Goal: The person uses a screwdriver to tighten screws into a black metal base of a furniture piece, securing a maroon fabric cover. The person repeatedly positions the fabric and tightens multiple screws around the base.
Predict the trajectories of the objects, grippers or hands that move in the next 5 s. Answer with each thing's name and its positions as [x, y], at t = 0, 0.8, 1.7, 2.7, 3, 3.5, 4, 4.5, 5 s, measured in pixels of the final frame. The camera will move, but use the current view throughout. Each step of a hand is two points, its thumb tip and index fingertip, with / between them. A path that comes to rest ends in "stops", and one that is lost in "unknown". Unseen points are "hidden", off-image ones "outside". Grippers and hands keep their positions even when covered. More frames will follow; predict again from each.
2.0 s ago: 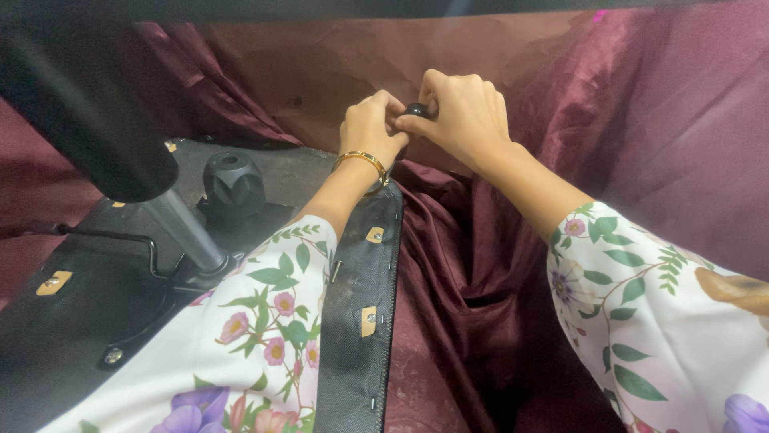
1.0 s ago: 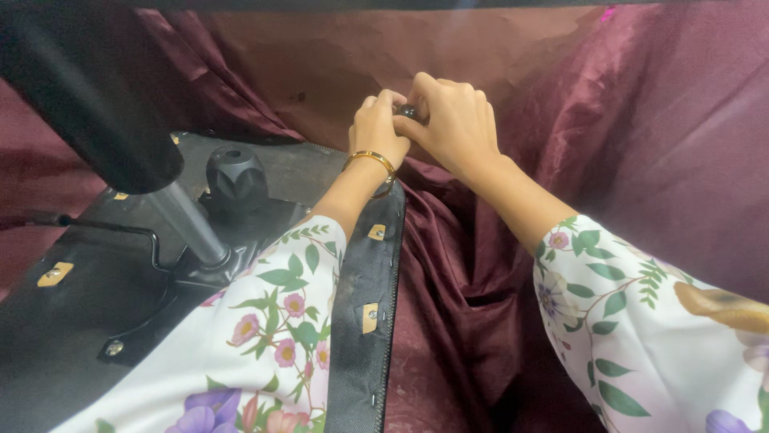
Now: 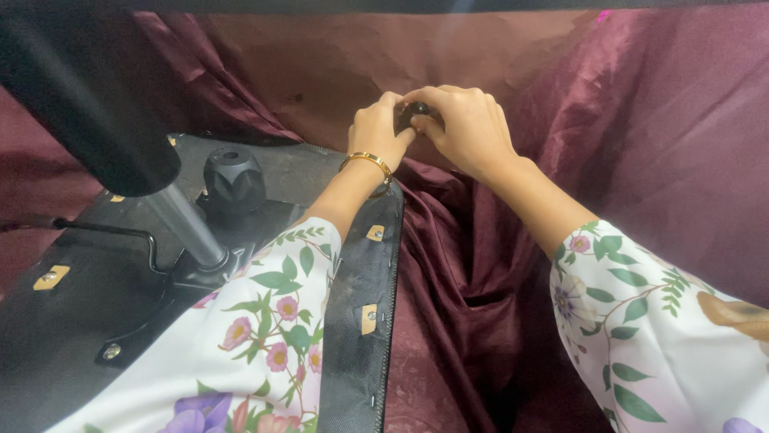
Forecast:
black-handled screwdriver: [408, 117] [413, 115] [419, 121] [411, 123] [413, 119] [409, 127] [433, 211] [446, 225] [450, 221]
left hand: [414, 131]/[402, 104] [412, 136]/[403, 110] [411, 136]/[408, 110] [417, 140]/[406, 104] [409, 144]/[408, 115] [420, 146]/[403, 105] [402, 318]/[373, 233] [406, 317]/[377, 231] [408, 316]/[376, 231]
right hand: [413, 121]/[410, 100] [400, 119]/[426, 110] [400, 122]/[419, 105] [411, 119]/[417, 103] [404, 118]/[427, 113] [403, 116]/[414, 105] [431, 199]/[440, 194] [449, 240]/[448, 214] [449, 243]/[442, 216]

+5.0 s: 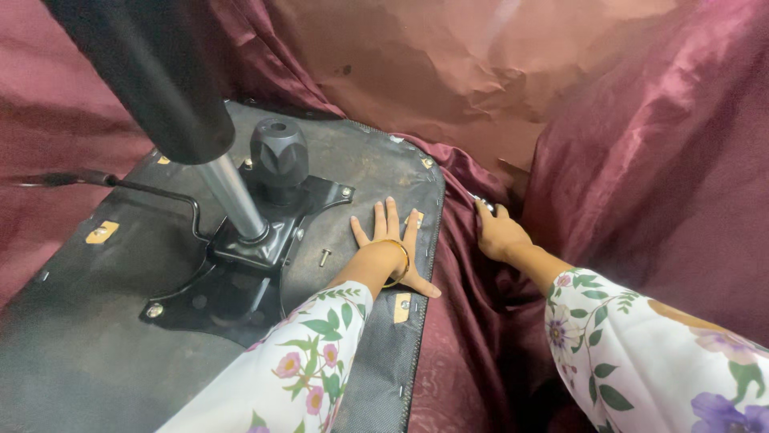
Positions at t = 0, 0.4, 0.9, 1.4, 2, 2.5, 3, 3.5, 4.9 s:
black-handled screwdriver: [487, 207] [492, 235] [500, 211] [475, 209] [450, 261] [446, 257] stops
left hand: [436, 300]/[411, 209] [434, 300]/[412, 209] [435, 296]/[411, 209] [434, 296]/[412, 209] [435, 294]/[420, 204] [434, 294]/[415, 204] [428, 285]/[419, 211] [342, 189]/[320, 188] [265, 156]/[255, 64]
right hand: [484, 230]/[479, 200] [503, 250]/[506, 242] [505, 219]/[511, 219] [479, 225]/[481, 224] [450, 276]/[452, 288] [445, 278]/[458, 280] stops

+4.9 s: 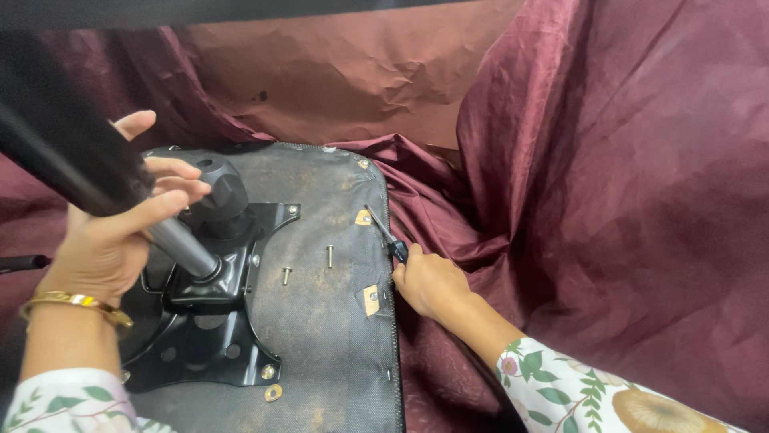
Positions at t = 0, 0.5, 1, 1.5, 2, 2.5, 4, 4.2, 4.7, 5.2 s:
black-handled screwdriver: [395, 248] [394, 248] [395, 248] [408, 188] [398, 149] [371, 128] [371, 132] [373, 134] [367, 124] [352, 93]
left hand: [174, 200]/[142, 119] [145, 162]/[112, 124] [146, 156]/[105, 119] [137, 166]/[101, 135] [135, 173]/[99, 136] [117, 173]/[80, 130] [323, 196]/[282, 175] [377, 154]/[333, 122] [366, 118]/[361, 116] [366, 108]/[345, 97]
right hand: [399, 262]/[419, 264] [396, 262]/[416, 265] [397, 261]/[417, 264] [418, 191]/[429, 184] [406, 156]/[411, 139] [382, 122]/[370, 114] [361, 108]/[375, 96] [347, 98]/[373, 92] [343, 75]/[363, 71] [346, 86]/[338, 54]

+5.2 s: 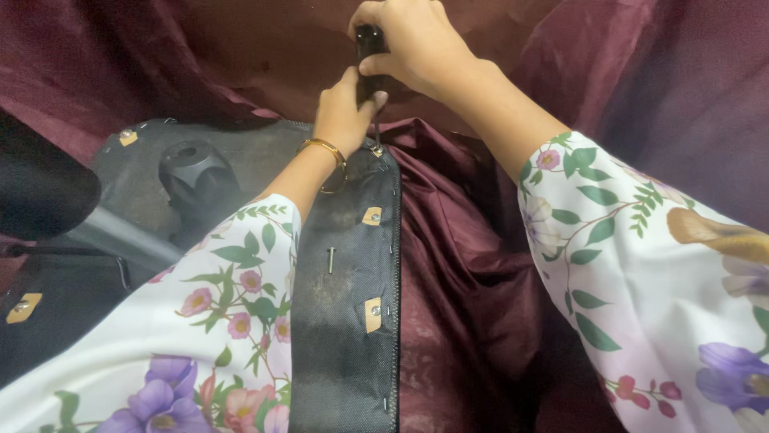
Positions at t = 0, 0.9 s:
black-handled screwdriver: [370, 75] [360, 90]
right hand: [363, 67]/[357, 31] [346, 74]/[344, 48]

